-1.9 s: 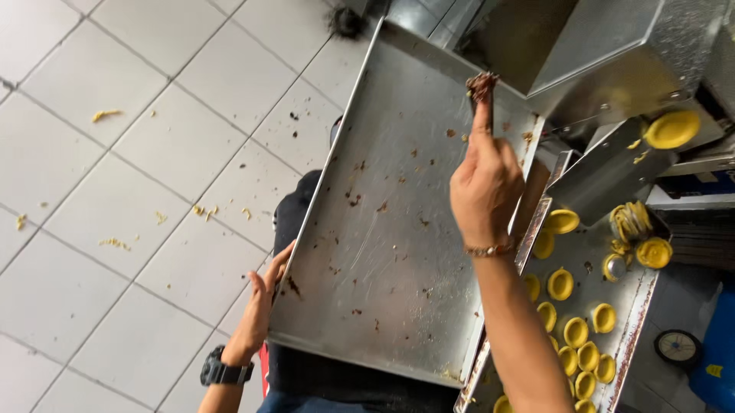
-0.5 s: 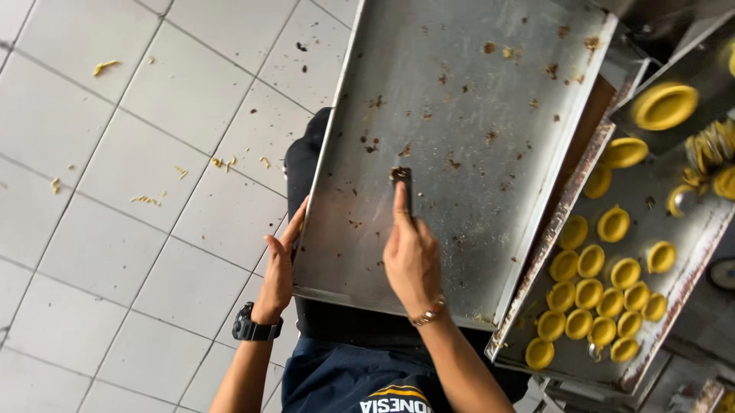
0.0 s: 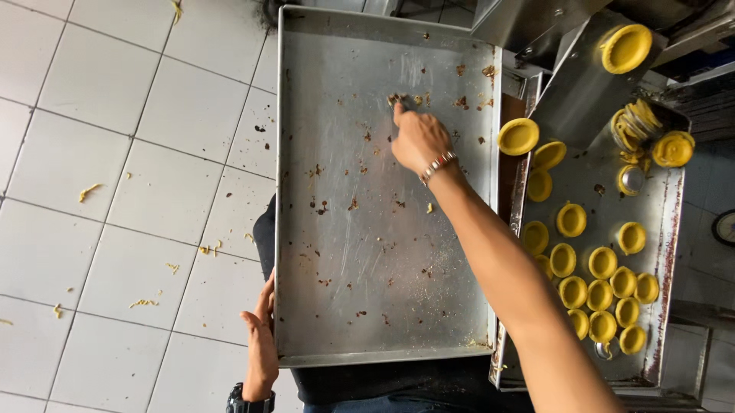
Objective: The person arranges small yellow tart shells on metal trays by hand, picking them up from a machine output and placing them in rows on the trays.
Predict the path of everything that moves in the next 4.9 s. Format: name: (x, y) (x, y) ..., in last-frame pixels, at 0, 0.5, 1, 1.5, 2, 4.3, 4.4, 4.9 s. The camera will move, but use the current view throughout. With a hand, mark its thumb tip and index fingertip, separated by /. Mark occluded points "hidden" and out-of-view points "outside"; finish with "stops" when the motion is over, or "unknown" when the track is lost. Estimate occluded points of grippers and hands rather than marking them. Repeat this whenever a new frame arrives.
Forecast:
large metal baking tray: (388, 189) (387, 190) (383, 200) (375, 208) (366, 216) (352, 203) (368, 201) (368, 201)
wooden-handled metal scraper: (400, 110) (429, 134) (470, 144) (487, 102) (476, 79) (482, 299) stops
yellow tart shell: hidden hidden hidden hidden hidden (584, 168) (584, 168) (441, 251)
yellow tart shell: hidden hidden hidden hidden hidden (550, 190) (550, 190) (565, 191)
right hand: (415, 143)/(400, 113) (435, 170)/(429, 137) (467, 163)/(468, 135) (485, 126)/(483, 102) (481, 103)/(471, 78) (564, 215)/(561, 217) (579, 183)/(608, 174) (550, 206)/(563, 199)

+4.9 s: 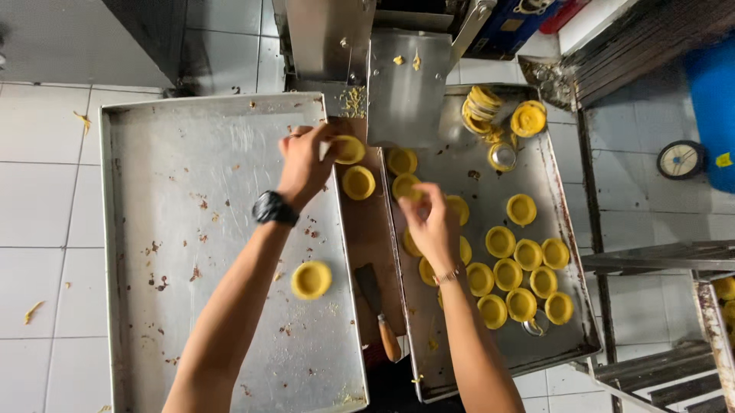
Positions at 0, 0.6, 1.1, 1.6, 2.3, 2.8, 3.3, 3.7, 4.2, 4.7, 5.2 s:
yellow tart shell: (310, 280) (181, 391) (259, 380) stops
yellow tart shell: (346, 149) (131, 287) (127, 288) (190, 243) (245, 118) stops
yellow tart shell: (408, 188) (323, 235) (236, 286) (213, 294) (284, 117) stops
yellow tart shell: (358, 182) (353, 183) (281, 251) (251, 273) (251, 273) (251, 273) (251, 273) (251, 273) (251, 273) (251, 273) hidden
yellow tart shell: (401, 161) (401, 161) (401, 161) (361, 228) (246, 351) stops
yellow tart shell: (454, 211) (454, 211) (454, 211) (454, 211) (292, 334) (250, 373) stops
yellow tart shell: hidden hidden hidden hidden (421, 236) (195, 183) (139, 160) stops
yellow tart shell: hidden hidden hidden hidden (459, 245) (371, 238) (260, 252) (245, 140) (219, 141) stops
yellow tart shell: hidden hidden hidden hidden (439, 265) (439, 265) (427, 276) (259, 248) stops
yellow tart shell: hidden hidden hidden hidden (456, 292) (456, 292) (453, 305) (292, 262) (278, 263) stops
yellow tart shell: hidden hidden hidden hidden hidden (479, 327) (479, 327) (479, 327) (340, 306) (244, 311) (244, 311)
yellow tart shell: hidden hidden hidden hidden hidden hidden hidden hidden (458, 195) (469, 226) (283, 341)
yellow tart shell: hidden hidden hidden hidden hidden hidden hidden hidden (445, 173) (455, 249) (471, 252)
left hand: (339, 153)/(339, 139) (229, 409)/(201, 390) (182, 324)/(151, 288) (199, 310)/(215, 280) (436, 225)/(437, 210) (221, 210)/(183, 183) (433, 277)/(432, 260) (335, 219)/(327, 194) (402, 177)/(392, 156) (413, 173)/(404, 156) (432, 196)/(434, 191)
right hand: (399, 205)/(411, 195) (364, 204)/(367, 194) (348, 214)/(350, 212) (393, 234)/(393, 221) (449, 248)/(457, 238) (388, 246)/(400, 223) (450, 305)/(461, 299) (460, 268)/(455, 247) (424, 247)/(427, 241) (479, 232)/(483, 233) (462, 264)/(487, 246)

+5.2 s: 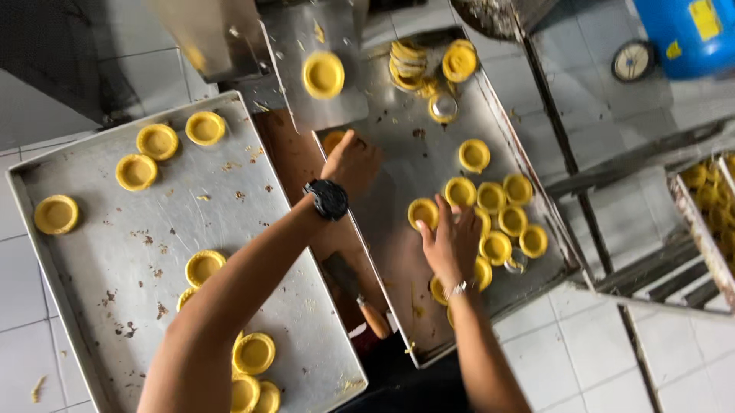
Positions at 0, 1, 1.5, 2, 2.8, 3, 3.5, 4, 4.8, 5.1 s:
yellow tart shell: (335, 142) (347, 169) (162, 164) (148, 175) stops
yellow tart shell: (424, 213) (293, 338) (293, 338) (293, 338) hidden hidden hidden hidden hidden hidden
yellow tart shell: (459, 192) (431, 210) (214, 346) stops
yellow tart shell: (474, 155) (474, 155) (474, 155) (477, 155) (265, 293) (265, 293) (265, 293) (265, 293) hidden hidden
yellow tart shell: hidden hidden (356, 172) (248, 320) hidden hidden hidden hidden hidden hidden
yellow tart shell: hidden hidden (355, 151) (358, 175) (147, 257) hidden hidden hidden hidden hidden
yellow tart shell: hidden (454, 287) (454, 287) (454, 287) (458, 294) (416, 331) (315, 403) hidden hidden hidden
yellow tart shell: hidden hidden (477, 229) (477, 229) (477, 229) (480, 234) (378, 240) (194, 252) hidden hidden
yellow tart shell: hidden hidden (494, 200) (494, 200) (494, 200) (494, 200) (494, 200) (494, 208) (91, 246) (91, 246)
yellow tart shell: hidden hidden hidden hidden hidden (486, 279) (486, 279) (487, 286) (309, 412) hidden
yellow tart shell: hidden (463, 314) (463, 314) (463, 314) (463, 314) (463, 314) (463, 314) (463, 314) (451, 315) (310, 385)
left hand: (374, 167)/(375, 162) (362, 148)/(356, 155) (195, 170)/(184, 133) (366, 167)/(368, 159) (468, 226)/(470, 207) (480, 225)/(474, 207) (242, 241)/(201, 217) (502, 207)/(503, 193) (363, 169)/(343, 143) (348, 168)/(346, 169)
right hand: (420, 227)/(439, 202) (447, 210)/(452, 204) (366, 181)/(378, 172) (478, 160)/(505, 149) (460, 303)/(463, 287) (435, 339)/(438, 320) (515, 260)/(522, 259) (471, 298)/(505, 280) (473, 327)/(479, 324) (457, 281)/(461, 290)

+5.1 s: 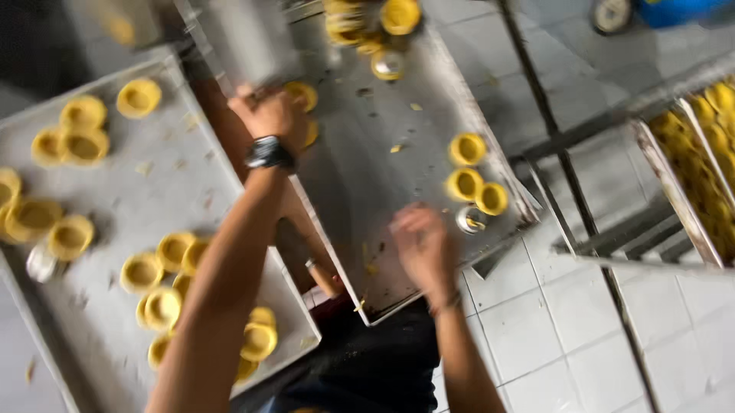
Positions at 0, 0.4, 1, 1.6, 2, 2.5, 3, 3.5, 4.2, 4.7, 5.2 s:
yellow tart shell: (465, 185) (457, 200) (239, 291) stops
yellow tart shell: (305, 132) (281, 160) (118, 174) stops
yellow tart shell: (300, 98) (300, 98) (315, 126) (192, 152) (192, 152) (192, 152) (180, 131) (170, 118) stops
yellow tart shell: (387, 64) (387, 64) (387, 64) (406, 66) (393, 86) (321, 129) (188, 213) hidden hidden hidden hidden
yellow tart shell: hidden hidden hidden hidden hidden hidden (332, 140) (179, 215) (215, 223) hidden hidden
yellow tart shell: (491, 198) (491, 198) (491, 198) (491, 198) (491, 198) (491, 198) (491, 198) (489, 204) (417, 232) (264, 281) (264, 281)
yellow tart shell: (467, 149) (467, 149) (467, 149) (467, 149) (467, 149) (467, 149) (467, 149) (467, 149) (467, 149) (469, 155) (223, 247)
yellow tart shell: hidden hidden hidden hidden hidden hidden hidden hidden hidden (76, 347) (100, 365)
left hand: (300, 121)/(300, 123) (271, 164)/(241, 156) (205, 257)/(189, 231) (187, 248)/(173, 218) (194, 263)/(188, 234) (225, 234)/(219, 209) (200, 177)/(184, 147) (142, 254)/(140, 241) (215, 221)/(202, 213) (64, 360)/(30, 361) (179, 254)/(154, 268)
right hand: (399, 229)/(401, 236) (452, 194)/(462, 191) (320, 135)/(334, 120) (394, 69)/(425, 64) (429, 96)/(426, 82) (331, 136)/(343, 126) (337, 146)/(345, 135) (486, 210)/(506, 198) (427, 239)/(435, 228) (478, 149)/(498, 172) (304, 158)/(311, 160)

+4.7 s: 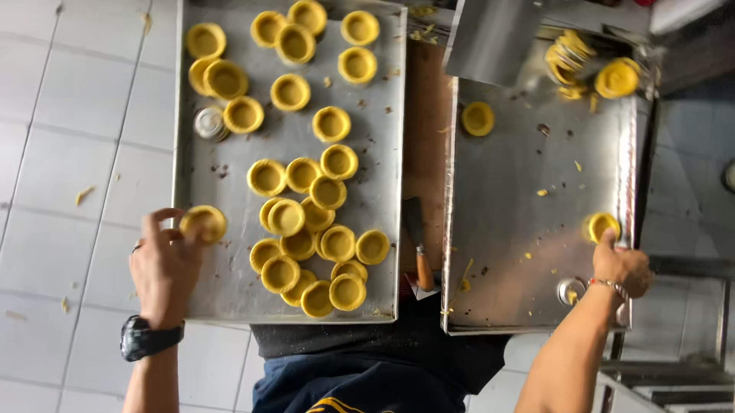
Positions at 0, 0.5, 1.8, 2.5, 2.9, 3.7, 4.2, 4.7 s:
yellow tart shell: (603, 228) (354, 201) stops
yellow tart shell: (203, 224) (226, 253) stops
yellow tart shell: (478, 118) (478, 118) (478, 118) (346, 250) (332, 267) stops
yellow tart shell: hidden hidden hidden hidden (297, 219) (216, 188) stops
yellow tart shell: hidden hidden hidden hidden (505, 20) (350, 177) hidden hidden
yellow tart shell: hidden hidden hidden hidden hidden (427, 145) (432, 150) (386, 133)
left hand: (200, 232)/(177, 219) (330, 190)/(303, 191) (214, 136)/(197, 121) (258, 197)/(246, 164) (288, 226)/(287, 205) (199, 229)/(189, 209) (333, 184)/(331, 163) (326, 115)/(320, 95)
right hand: (610, 227)/(617, 256) (470, 160)/(470, 164) (475, 107)/(502, 94) (373, 252)/(377, 232) (497, 31)/(537, 9) (439, 160)/(450, 130) (429, 157)/(441, 141) (481, 3)/outside

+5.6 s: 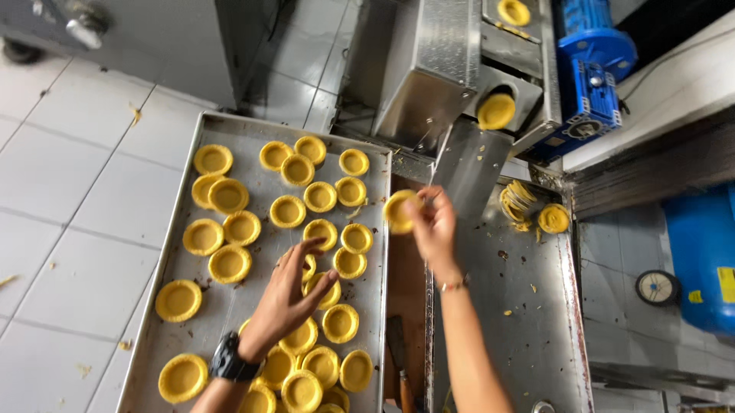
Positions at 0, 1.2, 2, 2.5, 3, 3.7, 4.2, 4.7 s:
large metal baking tray: (276, 287) (269, 272) (281, 295) (310, 301) stops
wooden-handled metal scraper: (401, 367) (401, 367) (500, 380) (503, 360) stops
yellow tart shell: (354, 162) (354, 162) (354, 162) (354, 162) (354, 162) (383, 180) stops
yellow tart shell: (212, 161) (212, 161) (212, 161) (212, 161) (212, 161) (294, 159) hidden hidden
yellow tart shell: (276, 156) (276, 156) (276, 156) (276, 156) (317, 177) hidden hidden hidden
yellow tart shell: (297, 170) (297, 170) (297, 170) (297, 170) (340, 199) hidden hidden hidden
yellow tart shell: (227, 195) (227, 195) (227, 195) (227, 195) (227, 195) hidden hidden (273, 223)
yellow tart shell: (350, 192) (350, 192) (350, 192) (350, 192) (350, 192) (411, 185) stops
yellow tart shell: hidden (378, 278) (375, 337) stops
yellow tart shell: hidden hidden (467, 291) (464, 284) (394, 338) stops
yellow tart shell: hidden hidden hidden hidden (456, 273) (456, 273) (456, 273) (467, 338)
left hand: (336, 280)/(328, 249) (155, 310)/(150, 338) (182, 332)/(186, 344) (270, 313)/(252, 290) (346, 202)/(336, 192) (346, 206)/(336, 181) (335, 195)/(325, 177) (283, 241)/(289, 220)
right hand: (409, 210)/(418, 202) (395, 290)/(396, 278) (500, 388)/(503, 382) (469, 295)/(477, 295) (381, 249)/(387, 232) (374, 198)/(391, 183) (456, 275)/(450, 257) (478, 354)/(484, 355)

